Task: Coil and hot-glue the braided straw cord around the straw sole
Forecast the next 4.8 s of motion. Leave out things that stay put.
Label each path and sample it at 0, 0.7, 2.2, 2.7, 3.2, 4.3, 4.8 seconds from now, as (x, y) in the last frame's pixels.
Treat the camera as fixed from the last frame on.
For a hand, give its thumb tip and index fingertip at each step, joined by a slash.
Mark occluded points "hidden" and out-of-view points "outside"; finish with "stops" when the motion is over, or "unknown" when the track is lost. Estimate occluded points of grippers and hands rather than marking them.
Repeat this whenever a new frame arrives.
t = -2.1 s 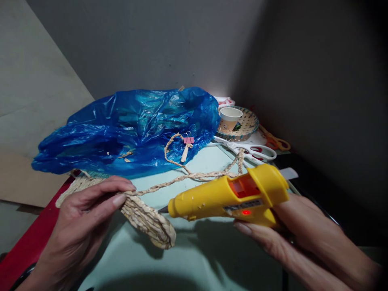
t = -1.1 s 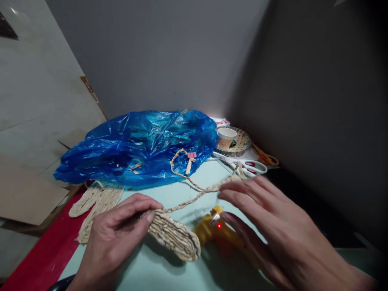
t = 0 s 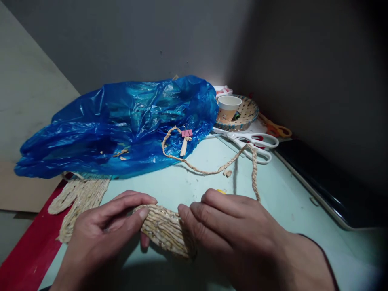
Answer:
coiled oval straw sole: (166, 230) (167, 232) (151, 227) (158, 233) (159, 230) (168, 227) (166, 232)
braided straw cord: (249, 149) (248, 149) (264, 150) (265, 151) (263, 155) (259, 162) (267, 169)
right hand: (201, 220)/(195, 238) (201, 228)/(193, 240) (194, 220)/(165, 216) (191, 235)/(164, 220) (181, 228)/(168, 223) (194, 247)/(170, 218) (196, 244)/(169, 217)

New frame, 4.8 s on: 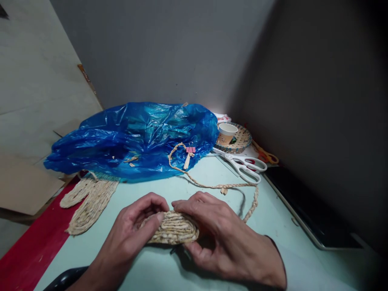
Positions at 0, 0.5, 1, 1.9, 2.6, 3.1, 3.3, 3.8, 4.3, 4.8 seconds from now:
coiled oval straw sole: (170, 229) (167, 232) (162, 234) (167, 236) (193, 201) (206, 217) (201, 233) (184, 231) (160, 209) (157, 202)
braided straw cord: (253, 186) (249, 183) (248, 182) (254, 185) (188, 170) (198, 172) (197, 173) (188, 171) (176, 166) (219, 155)
left hand: (166, 209)/(168, 212) (167, 213)/(169, 211) (172, 220)/(168, 223) (172, 219)/(168, 223) (138, 184)/(131, 173) (166, 203)/(164, 199) (172, 205)/(172, 208) (168, 207)/(170, 206) (167, 204)/(169, 192) (165, 203)/(163, 187)
right hand: (193, 244)/(173, 217) (191, 247)/(167, 216) (183, 249)/(167, 223) (189, 251)/(170, 226) (210, 214)/(197, 185) (232, 225)/(207, 190) (228, 239)/(200, 204) (210, 235)/(186, 206) (187, 178)/(174, 156) (159, 229)/(170, 225)

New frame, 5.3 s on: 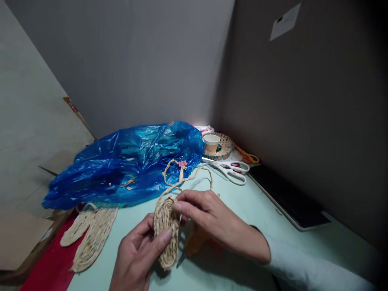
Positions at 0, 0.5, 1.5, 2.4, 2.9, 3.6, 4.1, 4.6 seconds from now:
yellow hot glue gun: (199, 239) (199, 239) (199, 239) (199, 239) (199, 239) (209, 231) (235, 219) (231, 213)
coiled oval straw sole: (166, 232) (172, 237) (169, 237) (179, 252) (189, 275) (156, 229) (156, 225) (166, 227)
braided straw cord: (200, 170) (203, 175) (187, 206) (199, 209) (188, 215) (203, 172) stops
left hand: (172, 225)/(170, 215) (178, 229)/(176, 227) (172, 227)/(171, 219) (179, 236)/(183, 229) (184, 244)/(183, 237) (157, 215)/(156, 207) (154, 217)/(159, 209) (159, 225)/(167, 213)
right hand: (171, 208)/(176, 223) (178, 202)/(178, 217) (203, 203)/(189, 207) (201, 208)/(207, 217) (186, 212)/(186, 211) (221, 244)/(232, 242) (242, 243)/(233, 242) unknown

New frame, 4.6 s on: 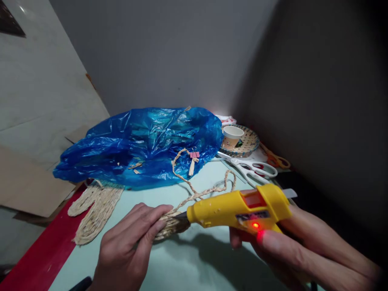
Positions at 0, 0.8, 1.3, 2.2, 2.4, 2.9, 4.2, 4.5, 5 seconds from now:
yellow hot glue gun: (253, 228) (247, 215) (249, 216) (250, 212) stops
coiled oval straw sole: (168, 225) (176, 231) (176, 231) (172, 229) (170, 228) (169, 227) (162, 224) (164, 224) (165, 224)
left hand: (161, 220)/(172, 209) (167, 222)/(178, 214) (169, 223)/(178, 216) (164, 219)/(166, 210) (161, 217)/(166, 208) (160, 215)/(165, 208) (157, 211)/(156, 202) (169, 211)/(162, 201) (175, 212)/(165, 197)

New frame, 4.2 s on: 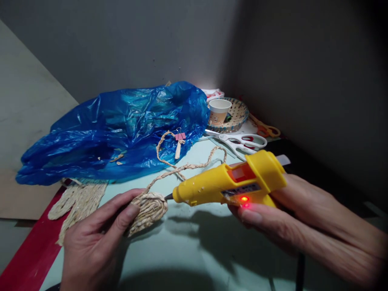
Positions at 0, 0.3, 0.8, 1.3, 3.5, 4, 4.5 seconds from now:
yellow hot glue gun: (235, 184) (236, 182) (235, 184) (235, 186) hidden (222, 228) hidden
left hand: (139, 201)/(138, 192) (149, 200)/(144, 190) (156, 200)/(148, 186) (157, 198)/(150, 185) (153, 196)/(152, 184) stops
right hand: (241, 208)/(234, 208) (239, 210)/(228, 205) (241, 211)/(225, 202) (249, 217)/(218, 186) unknown

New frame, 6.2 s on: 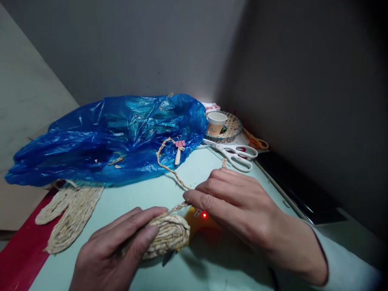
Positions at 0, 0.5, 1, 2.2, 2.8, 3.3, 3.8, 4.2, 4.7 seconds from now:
coiled oval straw sole: (162, 236) (158, 231) (156, 226) (152, 216) (154, 234) (153, 233) (147, 229) (150, 226) (155, 230)
braided straw cord: (186, 200) (191, 195) (194, 191) (212, 188) (212, 189) (215, 191) (213, 198) (223, 190) (224, 189)
left hand: (157, 224)/(162, 212) (155, 216)/(158, 210) (150, 209)/(150, 206) (164, 204)/(151, 195) (169, 209)/(158, 203) (165, 208)/(152, 203) (155, 202)/(145, 198) (157, 206)/(150, 196) (156, 201)/(156, 196)
right hand: (200, 203)/(188, 203) (200, 210)/(191, 213) (197, 208)/(185, 207) (189, 224)/(169, 201) (184, 227)/(165, 221) (174, 227)/(167, 231) (162, 231)/(147, 211) (159, 205)/(158, 217) (164, 212)/(168, 207)

